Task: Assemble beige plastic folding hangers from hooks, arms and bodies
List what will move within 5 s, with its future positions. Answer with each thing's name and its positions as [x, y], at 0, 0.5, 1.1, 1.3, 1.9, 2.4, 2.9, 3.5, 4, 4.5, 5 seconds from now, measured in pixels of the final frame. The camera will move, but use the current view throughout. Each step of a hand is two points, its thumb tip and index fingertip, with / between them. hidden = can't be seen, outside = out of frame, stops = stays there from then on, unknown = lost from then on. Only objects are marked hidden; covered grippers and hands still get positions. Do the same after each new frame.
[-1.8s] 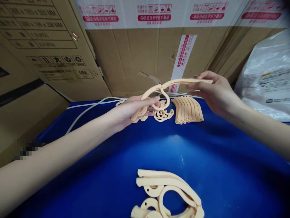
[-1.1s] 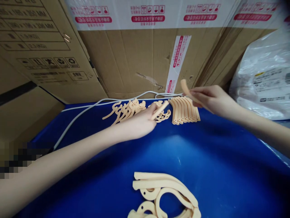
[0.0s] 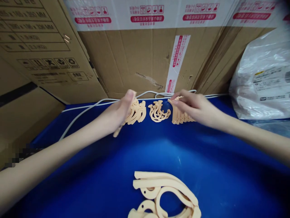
beige folding hanger: [125, 115] [173, 102] [194, 115] [165, 96] [170, 98] [189, 103] hidden hidden hidden hidden hidden
beige folding hanger: [179, 191] [179, 191] [179, 191] [179, 191] [179, 191] [179, 191] [179, 191] [187, 176] [209, 154] [235, 130] [149, 98]
left hand: [135, 93]/[132, 113] [152, 98]/[140, 113] [158, 100]/[153, 103] [161, 95]/[162, 106] [148, 98]/[147, 103] [127, 108]/[123, 106] [148, 194]/[147, 175] [161, 147]/[160, 151] [162, 112]/[157, 123] [130, 104]/[126, 101] [158, 115]/[160, 110]
right hand: [171, 104]/[171, 104] [170, 100]/[168, 101] [189, 80]/[187, 80] [189, 83]/[199, 78] [167, 91]/[164, 102] [184, 105]/[182, 104] [184, 112]/[181, 114] [166, 149]/[164, 139] [176, 119]/[175, 125] [186, 94]/[180, 98] [180, 104]/[183, 100]

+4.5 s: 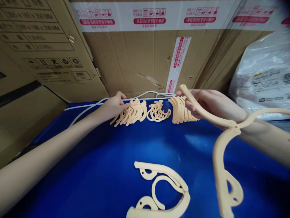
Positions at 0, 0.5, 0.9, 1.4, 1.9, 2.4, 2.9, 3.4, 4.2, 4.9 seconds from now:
beige folding hanger: [233, 129] [150, 98] [162, 105] [160, 109] [167, 108] [169, 107] [179, 102] [212, 121] [163, 91] [161, 100]
left hand: [132, 103]/[128, 100] [159, 113]/[161, 108] [173, 118]/[177, 109] [170, 111]/[171, 106] [176, 111]/[176, 104] [170, 86]/[167, 98] [159, 85]/[152, 101] [165, 101]/[166, 111] [161, 89]/[160, 99] [149, 91]/[145, 103]
right hand: [187, 94]/[181, 98] [181, 103]/[184, 99] [177, 104]/[176, 102] [181, 92]/[182, 97] [179, 96]/[179, 97] [166, 96]/[168, 104] [173, 95]/[167, 95] [181, 89]/[172, 96] [184, 90]/[187, 83] [158, 95]/[159, 106]

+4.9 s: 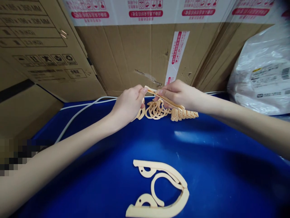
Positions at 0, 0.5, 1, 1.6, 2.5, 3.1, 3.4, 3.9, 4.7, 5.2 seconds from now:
beige folding hanger: [159, 97] [182, 95] hidden hidden hidden hidden hidden hidden hidden hidden
beige folding hanger: [174, 188] [174, 188] [174, 188] [174, 186] [186, 140] [221, 136] [206, 125] [168, 100] [162, 107] [162, 115]
left hand: [147, 88]/[143, 100] [123, 87]/[119, 98] [123, 106]/[115, 109] [146, 161]/[144, 163] [160, 117]/[156, 126] [131, 101]/[129, 111] [122, 102]/[110, 109] [156, 104]/[155, 107] [172, 113]/[174, 110] [172, 125]/[175, 121]
right hand: [156, 92]/[157, 104] [174, 91]/[174, 99] unknown

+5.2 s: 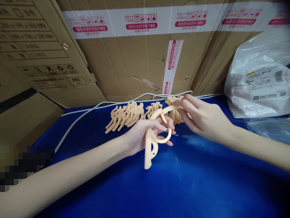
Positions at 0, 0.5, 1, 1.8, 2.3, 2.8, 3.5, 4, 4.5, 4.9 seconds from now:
beige folding hanger: [159, 120] [159, 132] [153, 137] [173, 114] [185, 120] [193, 123] [179, 105] [166, 119] [191, 85] [191, 104]
beige hanger body: hidden [200, 106] [189, 106] hidden hidden hidden hidden hidden hidden hidden
left hand: [167, 131]/[171, 126] [167, 132]/[162, 133] [169, 119]/[156, 127] [158, 104]/[152, 119] [160, 104]/[157, 115] [169, 108]/[162, 121] [163, 99]/[163, 113] [164, 119]/[167, 125] [137, 102]/[137, 110] [130, 105]/[126, 105]
right hand: [179, 112]/[175, 108] [188, 95]/[187, 103] [181, 99]/[181, 100] [172, 108]/[167, 105] [176, 107]/[173, 108] [184, 115]/[174, 113] [204, 87]/[211, 83] [178, 118]/[175, 119] [190, 86]/[187, 90] [194, 107]/[190, 105]

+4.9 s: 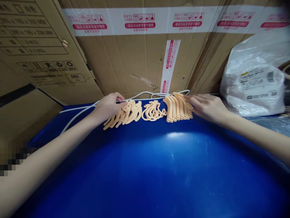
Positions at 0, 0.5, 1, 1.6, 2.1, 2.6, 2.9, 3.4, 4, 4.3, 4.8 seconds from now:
left hand: [128, 102]/[125, 102] [153, 139]/[151, 134] [153, 153]/[152, 135] [156, 163]/[154, 137] [157, 162]/[155, 137] unknown
right hand: [190, 104]/[187, 103] [193, 109]/[190, 110] [179, 129]/[172, 122] [165, 165]/[155, 138] [165, 164]/[157, 138] unknown

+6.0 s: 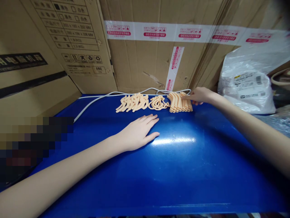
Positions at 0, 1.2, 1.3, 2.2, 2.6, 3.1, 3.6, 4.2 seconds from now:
pair of beige hanger bodies: [187, 102] [162, 129] [163, 129] [164, 132] [165, 134] [166, 140] [167, 142] [167, 142]
left hand: [159, 134]/[159, 119] [164, 133]/[160, 128] [162, 134]/[160, 129] [160, 134]/[159, 132] [159, 136]/[157, 135] [157, 143]/[156, 139] [156, 127]/[155, 128] [154, 129]/[159, 123]
right hand: [181, 99]/[191, 104] [168, 133]/[164, 128] [168, 133]/[164, 128] [170, 136]/[165, 133] [171, 138]/[164, 133] [172, 144]/[165, 139] [173, 127]/[165, 127] [171, 127]/[164, 123]

